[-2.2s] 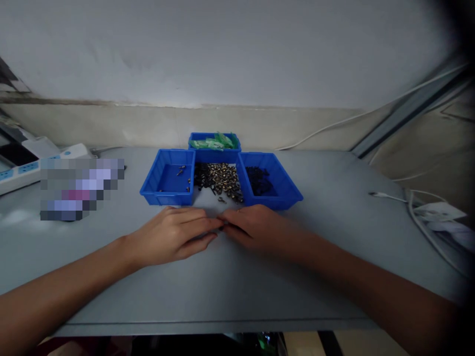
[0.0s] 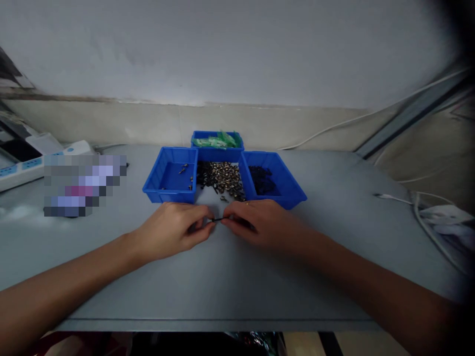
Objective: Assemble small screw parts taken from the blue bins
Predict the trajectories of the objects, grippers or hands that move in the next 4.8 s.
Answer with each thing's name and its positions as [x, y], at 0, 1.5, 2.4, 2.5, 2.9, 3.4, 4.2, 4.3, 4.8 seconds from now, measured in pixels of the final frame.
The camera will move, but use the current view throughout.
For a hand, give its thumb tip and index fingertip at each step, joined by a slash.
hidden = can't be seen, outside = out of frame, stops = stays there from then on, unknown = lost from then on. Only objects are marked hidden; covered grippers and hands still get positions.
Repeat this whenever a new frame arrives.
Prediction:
left hand: [210, 227]/[209, 224] [210, 228]/[202, 232] [213, 229]/[212, 224] [213, 230]/[215, 225] [204, 236]/[211, 236] [212, 230]/[212, 229] [207, 226]/[203, 229] [207, 225]/[203, 228] [209, 222]/[206, 223]
right hand: [227, 222]/[227, 222] [225, 230]/[225, 228] [226, 228]/[227, 230] [225, 229]/[225, 230] [226, 233]/[224, 232] [224, 232]/[223, 228] [226, 224]/[223, 222] stops

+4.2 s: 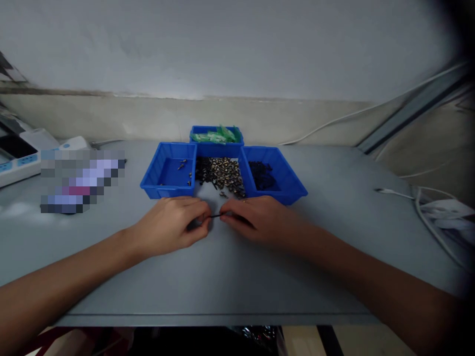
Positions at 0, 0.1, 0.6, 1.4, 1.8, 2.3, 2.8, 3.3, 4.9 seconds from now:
small black screw part: [216, 216] [216, 215] [217, 212] [217, 213] [217, 213] [217, 214] [217, 215] [220, 220] [216, 226]
left hand: [207, 221]/[203, 224] [206, 220]/[203, 224] [209, 217]/[205, 219] [210, 220]/[204, 220] [210, 220]/[203, 223] [210, 221]/[203, 222] [210, 219]/[209, 217] [212, 225]/[217, 222] [211, 228]/[212, 228]
right hand: [226, 219]/[223, 217] [226, 219]/[223, 217] [226, 216]/[226, 216] [225, 218]/[226, 217] [226, 217]/[225, 212] [226, 219]/[226, 216] [226, 221]/[224, 220] [224, 224]/[226, 226] [225, 228]/[230, 229]

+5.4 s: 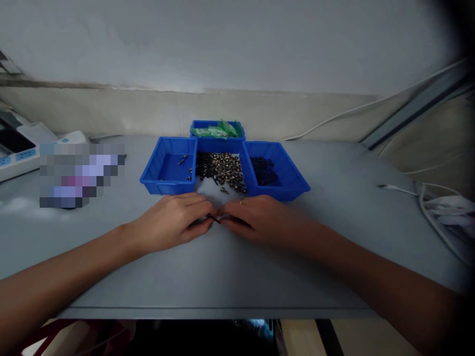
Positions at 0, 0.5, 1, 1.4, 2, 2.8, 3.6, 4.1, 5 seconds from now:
left hand: [210, 221]/[210, 221] [208, 221]/[209, 221] [213, 222]/[211, 219] [214, 223]/[209, 221] [216, 225]/[213, 219] [205, 218]/[220, 222] [206, 220]/[212, 221] [207, 222]/[215, 223] [209, 225]/[212, 226]

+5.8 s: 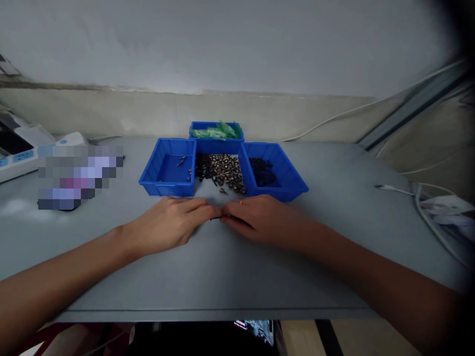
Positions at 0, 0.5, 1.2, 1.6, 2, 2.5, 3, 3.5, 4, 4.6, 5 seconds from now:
left hand: [199, 216]/[219, 216] [212, 225]/[209, 220] [209, 219]/[205, 222] [212, 220]/[207, 219] [212, 220]/[206, 220] [211, 220]/[206, 218] [210, 219]/[207, 219] [208, 219]/[208, 216] [211, 225]/[216, 221] [211, 224]/[210, 223] [212, 223]/[210, 219]

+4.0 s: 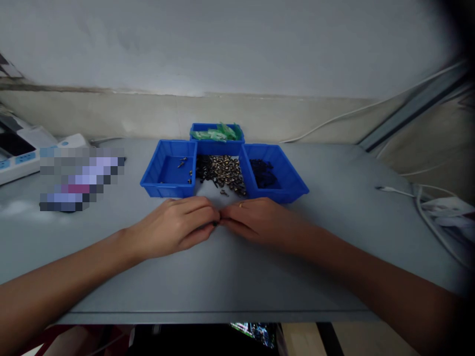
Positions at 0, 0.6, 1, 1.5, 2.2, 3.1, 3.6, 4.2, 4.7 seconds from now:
left hand: [212, 227]/[217, 223] [212, 226]/[211, 225] [213, 225]/[211, 221] [210, 222]/[206, 224] [212, 223]/[209, 223] [211, 224]/[209, 223] [209, 229]/[212, 227] [215, 227]/[213, 226] [212, 222]/[210, 219]

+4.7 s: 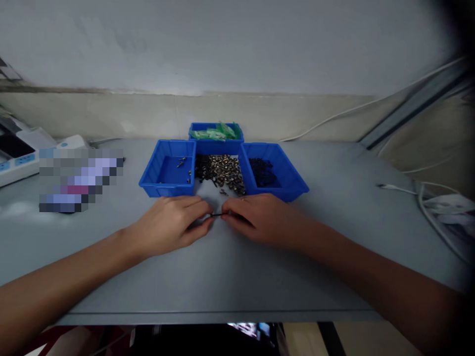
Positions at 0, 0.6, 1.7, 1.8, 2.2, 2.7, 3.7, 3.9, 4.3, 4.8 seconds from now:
left hand: [211, 221]/[209, 218] [213, 227]/[218, 219] [200, 213]/[220, 198] [199, 214]/[221, 198] [200, 217]/[214, 216] [197, 219]/[220, 212] [210, 225]/[213, 219] stops

